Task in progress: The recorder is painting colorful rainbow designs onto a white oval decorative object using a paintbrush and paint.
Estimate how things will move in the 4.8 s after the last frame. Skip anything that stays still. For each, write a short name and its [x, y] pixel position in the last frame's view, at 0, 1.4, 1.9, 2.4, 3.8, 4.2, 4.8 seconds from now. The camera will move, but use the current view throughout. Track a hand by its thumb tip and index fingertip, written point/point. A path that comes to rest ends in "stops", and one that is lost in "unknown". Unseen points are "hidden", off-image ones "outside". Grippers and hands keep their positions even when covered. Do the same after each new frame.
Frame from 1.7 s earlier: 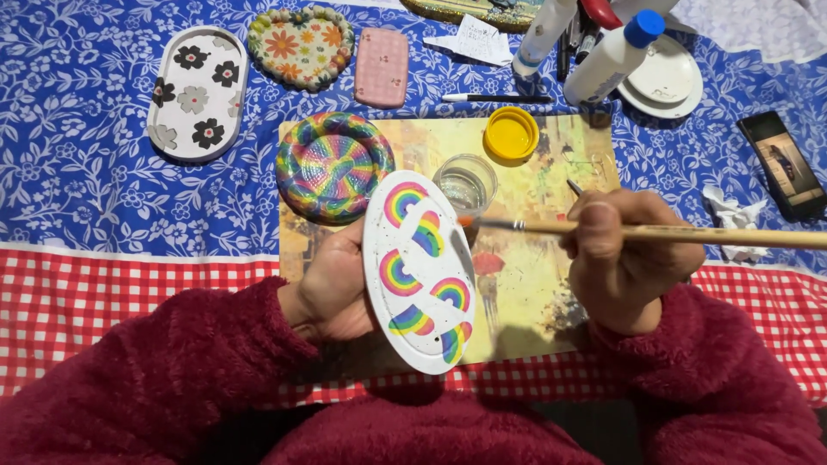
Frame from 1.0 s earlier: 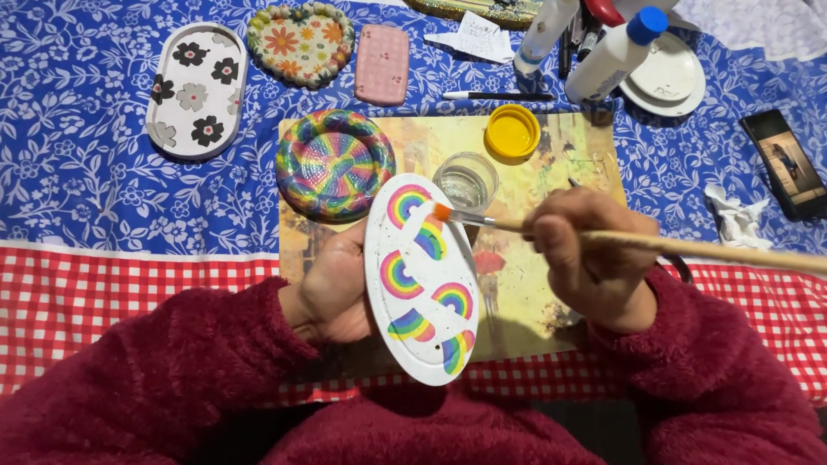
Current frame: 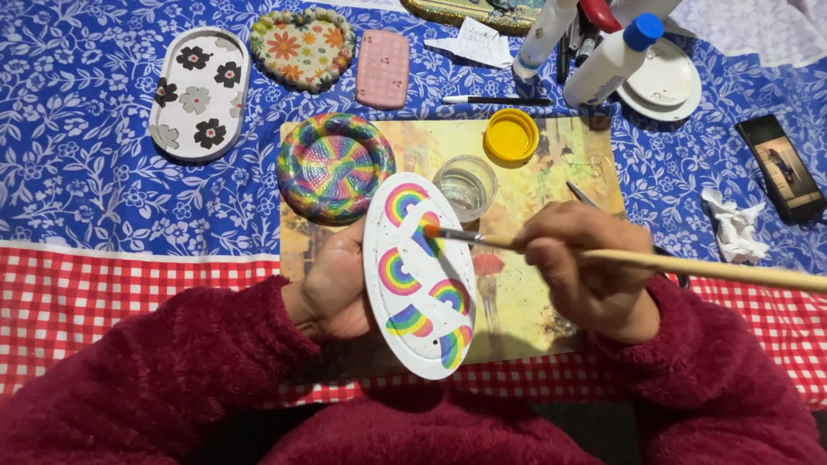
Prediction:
white oval tray with rainbow designs: [419, 275] [413, 271] [416, 274] [419, 278] [418, 286] [419, 296] [424, 309]
wooden paintbrush with orange bristles: [620, 258] [620, 263] [624, 242] [633, 242] [641, 263] [639, 178] [638, 200]
left hand: [387, 201]/[452, 218] [375, 196]/[442, 211] [381, 198]/[453, 213] [391, 204]/[456, 218] [393, 209]/[454, 227] [401, 210]/[464, 234] [418, 232]/[470, 238]
right hand: [549, 232]/[539, 236] [546, 249]/[533, 254] [536, 240]/[523, 246] [545, 231]/[534, 239] [558, 239]/[552, 250] [567, 196]/[552, 226] [567, 203]/[552, 204]

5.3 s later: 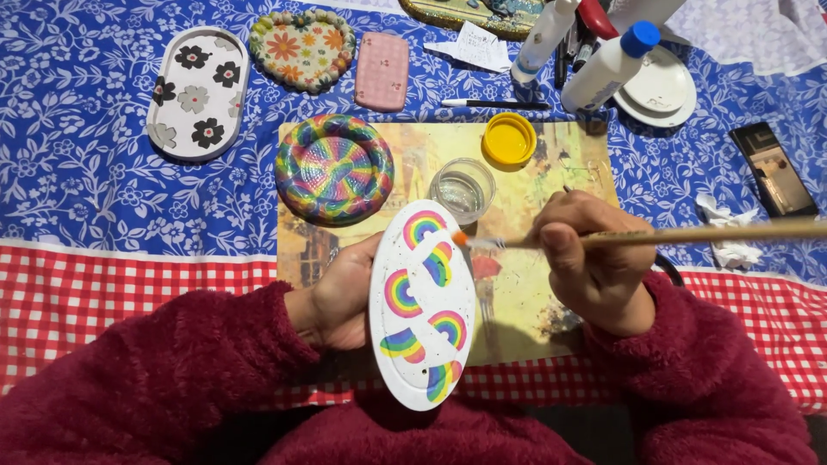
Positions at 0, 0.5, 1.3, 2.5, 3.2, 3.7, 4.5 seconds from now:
white oval tray with rainbow designs: [423, 305] [422, 303] [422, 302] [419, 288] [417, 275] [416, 269] [417, 267]
wooden paintbrush with orange bristles: [640, 238] [626, 255] [624, 267] [616, 248] [624, 244] [624, 246] [559, 225]
left hand: [410, 225]/[471, 240] [410, 226]/[472, 237] [407, 224]/[466, 236] [393, 210]/[452, 224] [386, 203]/[449, 219] [379, 209]/[437, 212] [378, 205]/[441, 212]
right hand: [553, 231]/[549, 238] [545, 243]/[535, 231] [533, 247]/[533, 240] [537, 234]/[527, 239] [555, 237]/[541, 249] [544, 245]/[535, 263] [507, 250]/[521, 242]

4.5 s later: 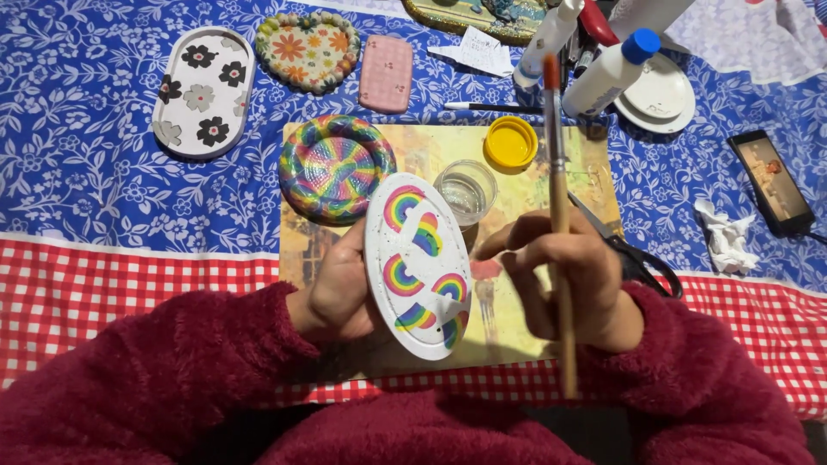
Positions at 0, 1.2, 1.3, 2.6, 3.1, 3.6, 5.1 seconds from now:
white oval tray with rainbow designs: [417, 266] [422, 269] [421, 268] [426, 264] [435, 275] stops
wooden paintbrush with orange bristles: [561, 226] [524, 228] [527, 227] [650, 243] [536, 237] [530, 245] [512, 247]
left hand: [379, 204]/[442, 212] [391, 212]/[452, 222] [389, 210]/[449, 218] [391, 192]/[467, 210] [404, 223]/[460, 231] stops
right hand: [508, 250]/[523, 242] [494, 256]/[499, 250] [495, 254]/[499, 249] [586, 259]/[605, 246] [485, 265]/[517, 258] [481, 273]/[507, 266] [477, 277]/[497, 265]

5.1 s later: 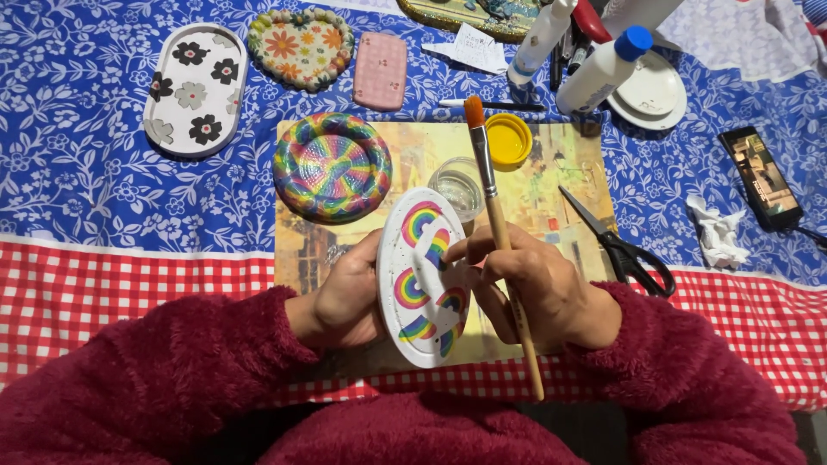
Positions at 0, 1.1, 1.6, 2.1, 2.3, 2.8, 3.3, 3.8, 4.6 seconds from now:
right hand: [469, 278]/[488, 266] [488, 268]/[450, 261] [493, 266]/[453, 260] [475, 277]/[477, 260] [467, 280]/[481, 268] [469, 282]/[479, 271] [466, 282]/[479, 272] [484, 272]/[464, 255] [476, 277]/[465, 242]

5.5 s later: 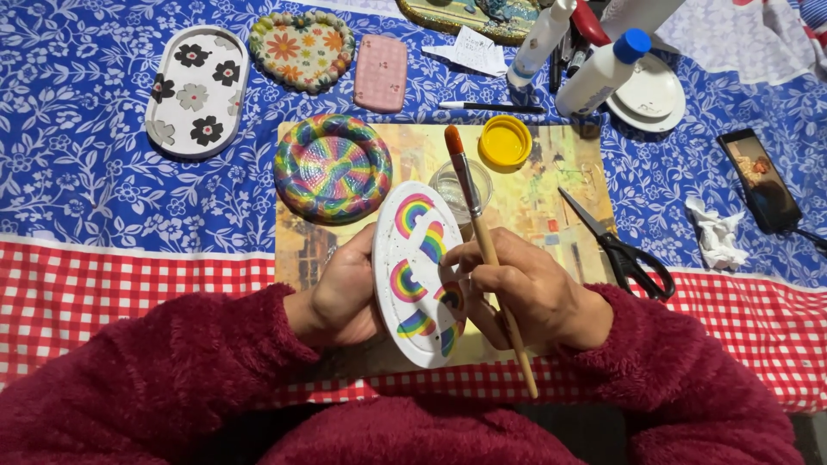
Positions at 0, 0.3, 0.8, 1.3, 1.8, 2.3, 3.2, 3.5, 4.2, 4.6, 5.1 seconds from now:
white oval tray with rainbow designs: [420, 274] [419, 275] [418, 273] [417, 270] [415, 269] [421, 274] [434, 284] [436, 286] [431, 282] [434, 290] [427, 286]
wooden paintbrush with orange bristles: [491, 261] [488, 261] [497, 256] [499, 257] [490, 259] [733, 206] [530, 254] [516, 243] [581, 231] [738, 191] [808, 234]
left hand: [394, 221]/[447, 228] [392, 221]/[449, 228] [393, 219]/[448, 225] [386, 208]/[448, 219] [384, 204]/[448, 216] [393, 212]/[453, 221] [414, 241]/[461, 244] [423, 251]/[461, 243] [419, 239]/[469, 230] [419, 231]/[474, 232] [417, 239]/[466, 227]
right hand: [475, 286]/[468, 254] [478, 276]/[453, 256] [481, 283]/[467, 262] [481, 278]/[466, 259] [455, 290]/[473, 278] [675, 193]/[719, 191] [481, 286]/[513, 275] [465, 274]/[492, 264] [517, 259]/[552, 258] [675, 192]/[699, 195] [757, 227]/[786, 228]

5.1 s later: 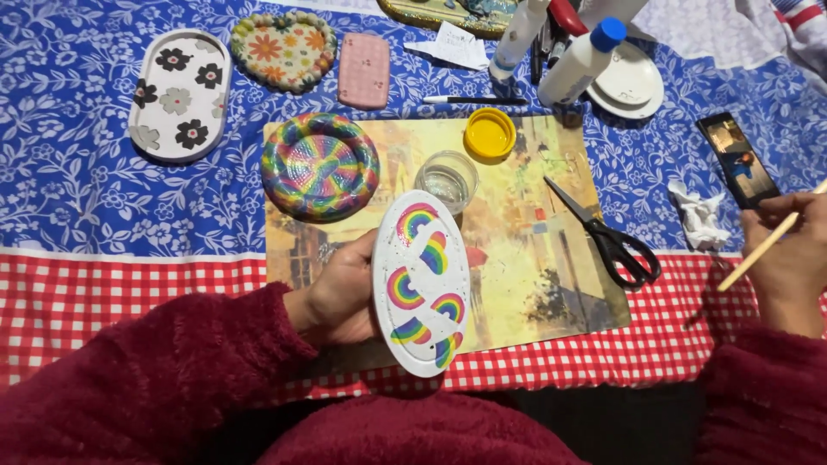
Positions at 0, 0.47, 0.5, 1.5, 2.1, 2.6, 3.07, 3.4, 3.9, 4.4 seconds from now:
white oval tray with rainbow designs: [420, 283] [420, 284] [421, 285] [408, 270] [406, 243] [377, 245] [384, 235] stops
wooden paintbrush with orange bristles: [793, 218] [709, 223] [708, 227] [713, 235] [745, 266] [596, 126] [567, 117] [564, 117] [563, 127] [552, 126]
left hand: [408, 236]/[457, 223] [403, 226]/[458, 228] [404, 229]/[456, 227] [377, 194]/[449, 215] [356, 186]/[427, 192] [334, 194]/[398, 193] [340, 183]/[401, 186] [332, 185]/[393, 178] [338, 188]/[397, 182] [338, 188]/[399, 183]
right hand: [744, 213]/[772, 213] [698, 226]/[705, 231] [697, 227]/[704, 232] [699, 235]/[700, 236] [715, 218]/[739, 207] [518, 145]/[520, 157] [511, 134]/[505, 144] [547, 113]/[534, 131] [540, 120]/[537, 128] [546, 107]/[540, 134]

